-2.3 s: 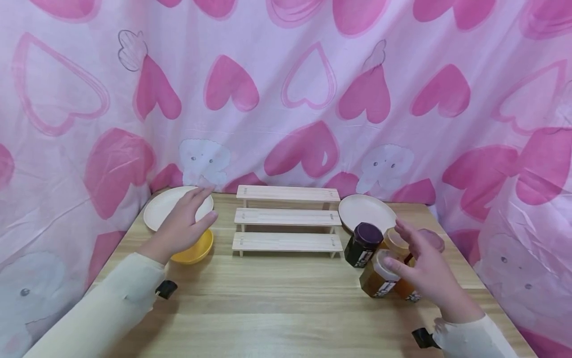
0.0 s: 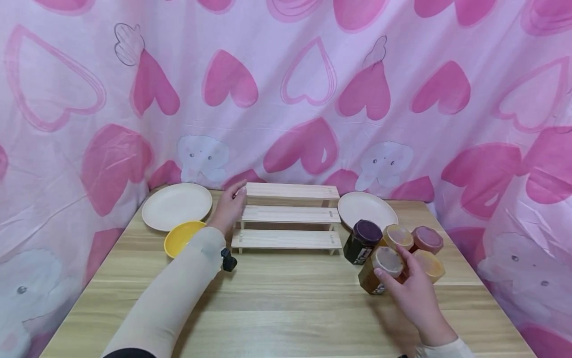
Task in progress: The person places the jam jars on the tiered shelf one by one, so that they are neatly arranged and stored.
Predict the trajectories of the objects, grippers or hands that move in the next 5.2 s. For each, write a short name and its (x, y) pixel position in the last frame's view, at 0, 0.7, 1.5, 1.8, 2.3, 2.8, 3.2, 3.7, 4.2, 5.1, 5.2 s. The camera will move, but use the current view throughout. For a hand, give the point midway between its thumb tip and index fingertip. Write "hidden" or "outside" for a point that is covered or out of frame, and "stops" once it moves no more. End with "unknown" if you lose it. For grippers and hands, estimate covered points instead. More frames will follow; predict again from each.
amber jam jar with pale lid: (380, 271) (379, 271) (377, 271) (378, 272) (377, 272) (377, 273) (373, 271) (364, 265) (349, 251) (318, 222) (315, 220)
right hand: (389, 258) (386, 259) (384, 260) (383, 260) (383, 261) (380, 263) (377, 260) (367, 254) (351, 239) (318, 207) (314, 205)

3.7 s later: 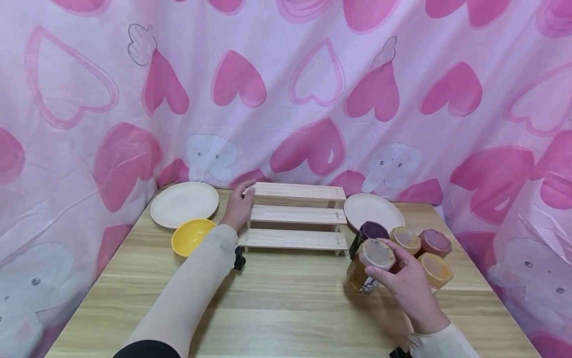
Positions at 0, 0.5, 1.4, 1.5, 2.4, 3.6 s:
amber jam jar with pale lid: (370, 266) (355, 253) (325, 222) (322, 221) (295, 192) (271, 172)
right hand: (373, 255) (358, 241) (325, 208) (321, 205) (293, 174) (268, 153)

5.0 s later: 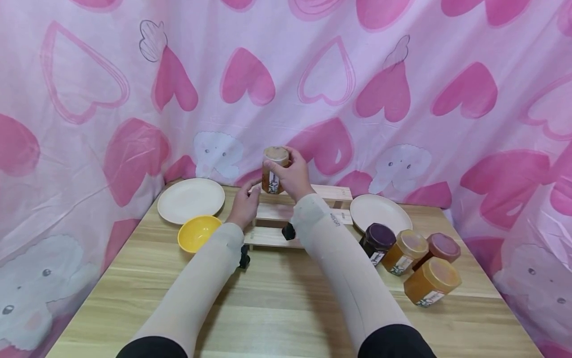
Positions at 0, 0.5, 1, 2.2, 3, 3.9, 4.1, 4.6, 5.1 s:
right hand: (272, 152) (274, 152) (282, 147) (350, 209) (440, 237) (453, 269) (450, 271) (443, 273) (442, 274)

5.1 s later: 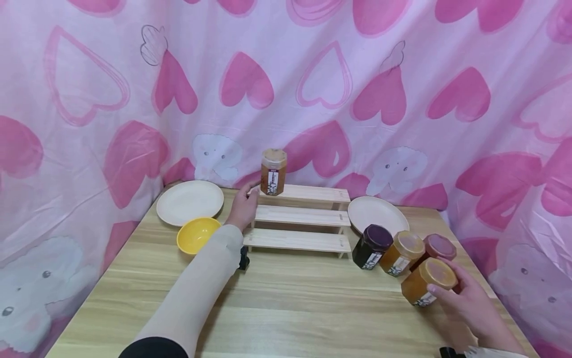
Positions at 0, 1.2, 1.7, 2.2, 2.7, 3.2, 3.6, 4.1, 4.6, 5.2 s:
orange jam jar with yellow lid: (429, 282) (430, 284) (427, 286) (414, 275) (390, 253) (367, 230) (356, 214) (347, 195) (338, 184) (332, 180)
right hand: (438, 274) (440, 275) (435, 276) (424, 263) (396, 241) (372, 214) (359, 197) (348, 178) (340, 167) (334, 162)

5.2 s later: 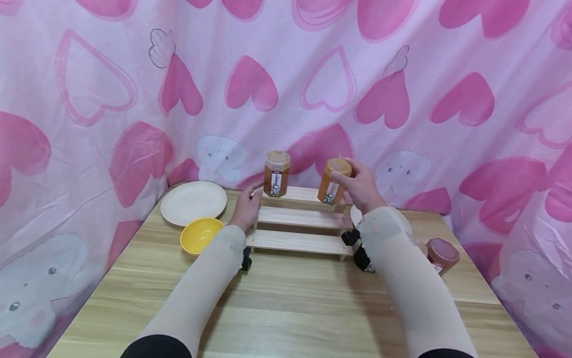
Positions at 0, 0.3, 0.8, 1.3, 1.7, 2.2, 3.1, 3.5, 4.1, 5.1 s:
right hand: (336, 164) (336, 162) (336, 161) (337, 163) (339, 161) (357, 163) (391, 201) (394, 217) (387, 227) (384, 229)

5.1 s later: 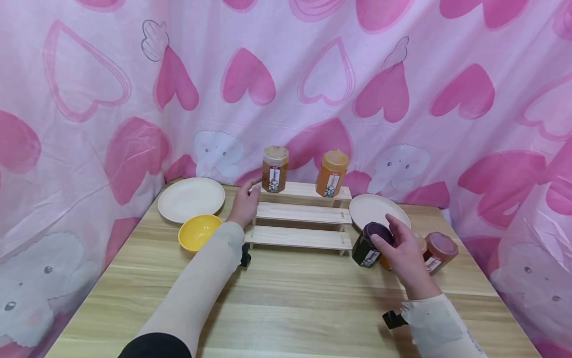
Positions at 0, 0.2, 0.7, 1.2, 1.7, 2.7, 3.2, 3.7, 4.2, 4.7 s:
dark purple jam jar: (371, 245) (371, 245) (369, 244) (368, 244) (368, 245) (352, 223) (334, 215) (320, 208) (310, 203) (309, 201)
right hand: (383, 224) (382, 224) (379, 229) (377, 231) (376, 232) (357, 208) (337, 199) (322, 192) (310, 187) (308, 186)

